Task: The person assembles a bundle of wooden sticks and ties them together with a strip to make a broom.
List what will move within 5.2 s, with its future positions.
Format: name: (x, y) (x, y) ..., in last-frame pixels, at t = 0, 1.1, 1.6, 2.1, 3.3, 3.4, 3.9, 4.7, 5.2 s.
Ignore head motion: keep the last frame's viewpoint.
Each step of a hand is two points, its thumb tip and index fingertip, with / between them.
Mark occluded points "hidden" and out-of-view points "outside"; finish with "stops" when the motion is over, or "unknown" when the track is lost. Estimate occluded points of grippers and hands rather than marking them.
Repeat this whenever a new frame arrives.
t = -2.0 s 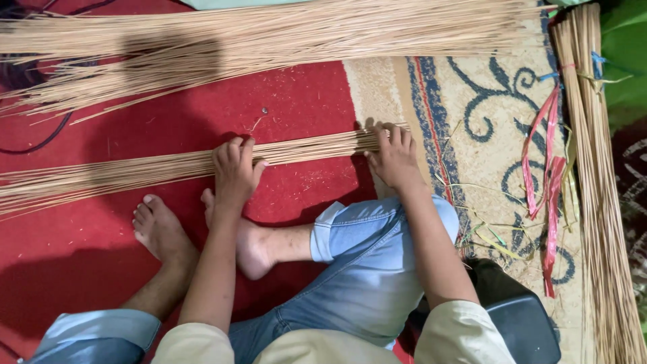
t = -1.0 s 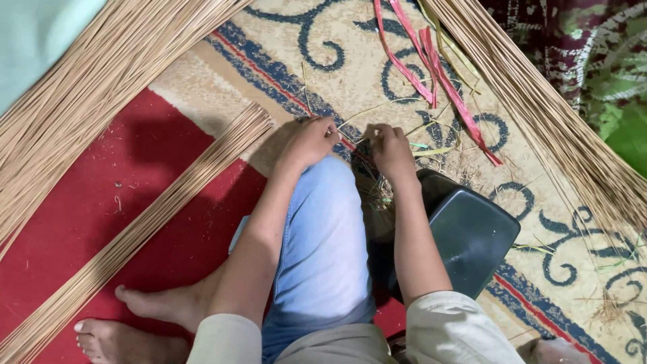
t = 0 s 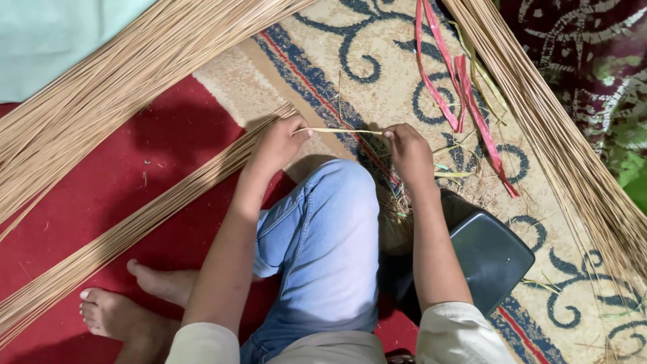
small bundle of thin wooden sticks: (136, 224) (136, 224) (136, 224) (147, 235) (151, 233) (150, 234) (155, 230) stops
thin yellowish tying strip: (342, 130) (212, 182) (218, 168) (232, 163) (233, 160) (234, 161) (239, 168) (232, 176) (243, 171)
left hand: (308, 135)/(308, 136) (139, 175)/(147, 182) (195, 181)/(177, 163) (222, 183)/(215, 166) (229, 195)/(214, 174) (229, 196)/(216, 175) (231, 186)/(224, 183) (205, 190)/(205, 192) (220, 186)/(215, 175)
right hand: (385, 134)/(384, 138) (248, 189)/(253, 186) (253, 196)/(258, 195) (254, 194)/(259, 191) (260, 183)/(251, 165) (260, 186)/(251, 166) (247, 178)/(240, 164) (225, 190)/(231, 191) (231, 187)/(238, 181)

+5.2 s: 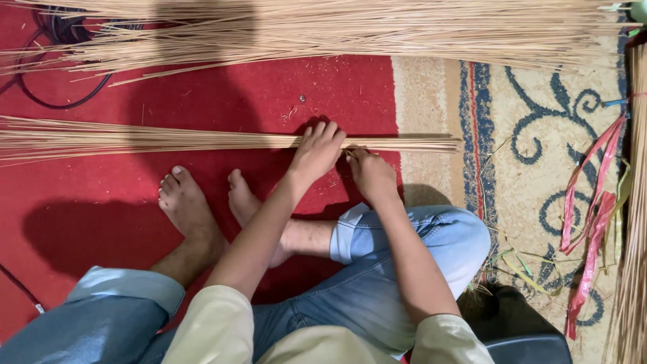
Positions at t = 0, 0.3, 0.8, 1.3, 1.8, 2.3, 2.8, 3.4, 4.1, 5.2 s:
thin yellowish tying strip: (348, 150) (347, 148) (343, 141) (350, 130) (341, 132) stops
left hand: (339, 152)/(340, 140) (343, 155)/(341, 153) (342, 138)/(344, 137) (346, 137)/(348, 138) (340, 134)/(344, 133) (340, 134)/(341, 133) (338, 136)/(339, 137) (339, 135)/(340, 134) stops
right hand: (349, 161)/(353, 158) (352, 156)/(352, 151) (357, 146)/(353, 139) (348, 135)/(369, 107) (343, 151)/(346, 139) (338, 149)/(343, 142) (341, 141)/(347, 141) (338, 142)/(342, 140) (338, 141)/(342, 139) (341, 141)/(352, 127)

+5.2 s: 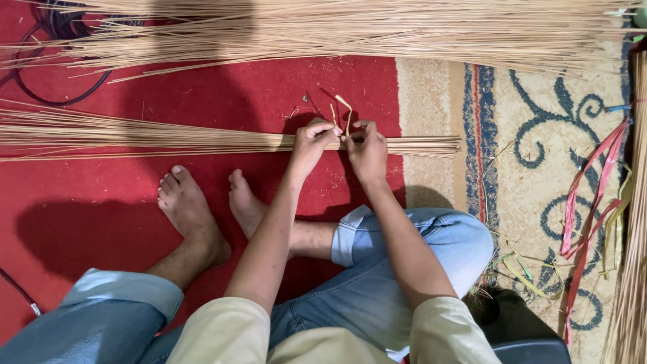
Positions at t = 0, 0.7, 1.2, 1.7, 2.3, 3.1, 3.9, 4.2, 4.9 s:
left hand: (340, 132)/(340, 129) (344, 137)/(347, 131) (346, 133)/(345, 124) (344, 135)/(345, 132) (341, 131)/(342, 129) (343, 130)/(343, 129) (340, 130)/(341, 127) (340, 130)/(341, 128) (337, 118)/(341, 119)
right hand: (343, 140)/(354, 127) (343, 136)/(343, 134) (347, 135)/(348, 141) (351, 131)/(349, 131) (344, 140)/(358, 135) (351, 143)/(350, 128) (353, 146)/(353, 138) (354, 151)/(355, 150) (363, 176)/(356, 175)

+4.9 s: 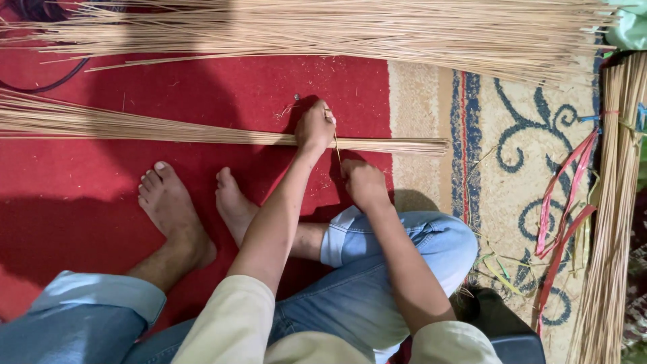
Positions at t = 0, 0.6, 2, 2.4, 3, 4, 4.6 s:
small bundle of thin wooden sticks: (220, 135) (220, 135) (220, 134) (223, 134) (214, 129) (235, 134) (273, 174)
thin yellowish tying strip: (336, 142) (342, 138) (344, 129) (340, 146) stops
left hand: (329, 119)/(332, 120) (338, 126)/(332, 110) (340, 128)/(337, 129) (318, 150)/(315, 131) (305, 150)/(296, 138) (320, 162)/(307, 157) (350, 185)/(335, 176)
right hand: (352, 178)/(345, 176) (334, 165)/(347, 162) (349, 169)/(344, 163) (398, 155)/(399, 133) (396, 162)/(407, 149) (477, 154)/(449, 142) (527, 173)/(512, 177)

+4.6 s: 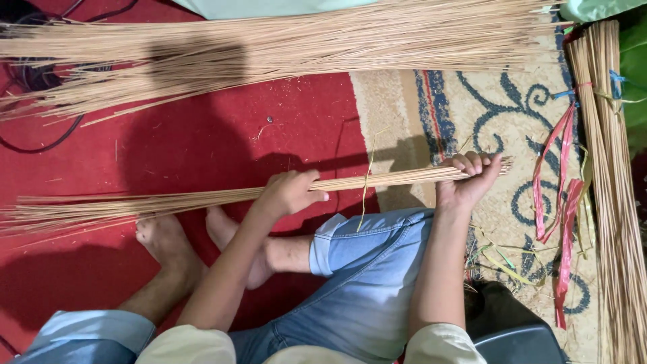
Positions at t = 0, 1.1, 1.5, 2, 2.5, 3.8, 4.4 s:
small bundle of thin wooden sticks: (248, 193) (205, 182) (219, 189) (206, 183) (201, 179) (197, 186) (200, 193)
thin yellowish tying strip: (366, 181) (366, 181) (366, 181) (366, 181) (366, 181) (366, 181) (292, 169)
left hand: (327, 194)/(314, 188) (245, 191)/(236, 191) (247, 194)/(242, 190) (234, 183)/(236, 185) (240, 175)/(237, 174) (252, 181)/(246, 178) (289, 182)/(284, 178)
right hand: (501, 157)/(487, 164) (426, 131)/(391, 132) (449, 132)/(424, 130) (447, 121)/(420, 115) (445, 124)/(411, 119) (409, 126)/(394, 123) (416, 124)/(408, 115)

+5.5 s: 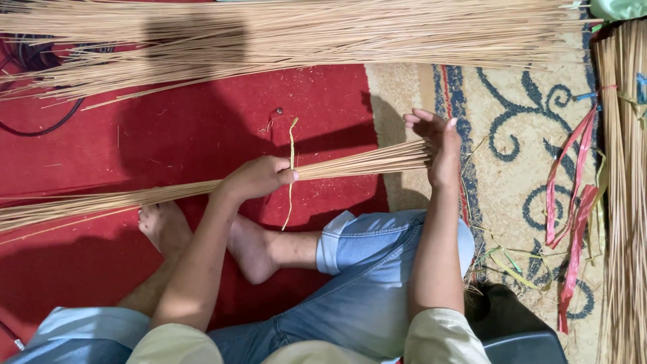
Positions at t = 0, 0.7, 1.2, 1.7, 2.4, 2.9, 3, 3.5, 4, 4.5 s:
small bundle of thin wooden sticks: (212, 187) (210, 183) (204, 166) (195, 156) (198, 168) (193, 151) (195, 157) (191, 165) (201, 166) (201, 166)
thin yellowish tying strip: (292, 170) (292, 168) (288, 164) (285, 156) (286, 154) (293, 160) (294, 162) (283, 168) (280, 170) (272, 176)
left hand: (299, 176)/(276, 184) (299, 169)/(281, 178) (302, 166)/(294, 168) (299, 165)/(291, 159) (298, 172)/(305, 162) (299, 164)/(301, 157) (301, 164)/(306, 155) (297, 163)/(303, 158) (303, 156)/(300, 156) (308, 153)/(304, 151)
right hand: (461, 122)/(416, 110) (396, 132)/(393, 121) (359, 166)/(366, 159) (358, 167)/(364, 160) (361, 159)/(371, 150) (366, 172)/(368, 154) (363, 173)/(367, 152) (317, 184)/(309, 173) (303, 183)/(309, 179) (305, 184)/(306, 183)

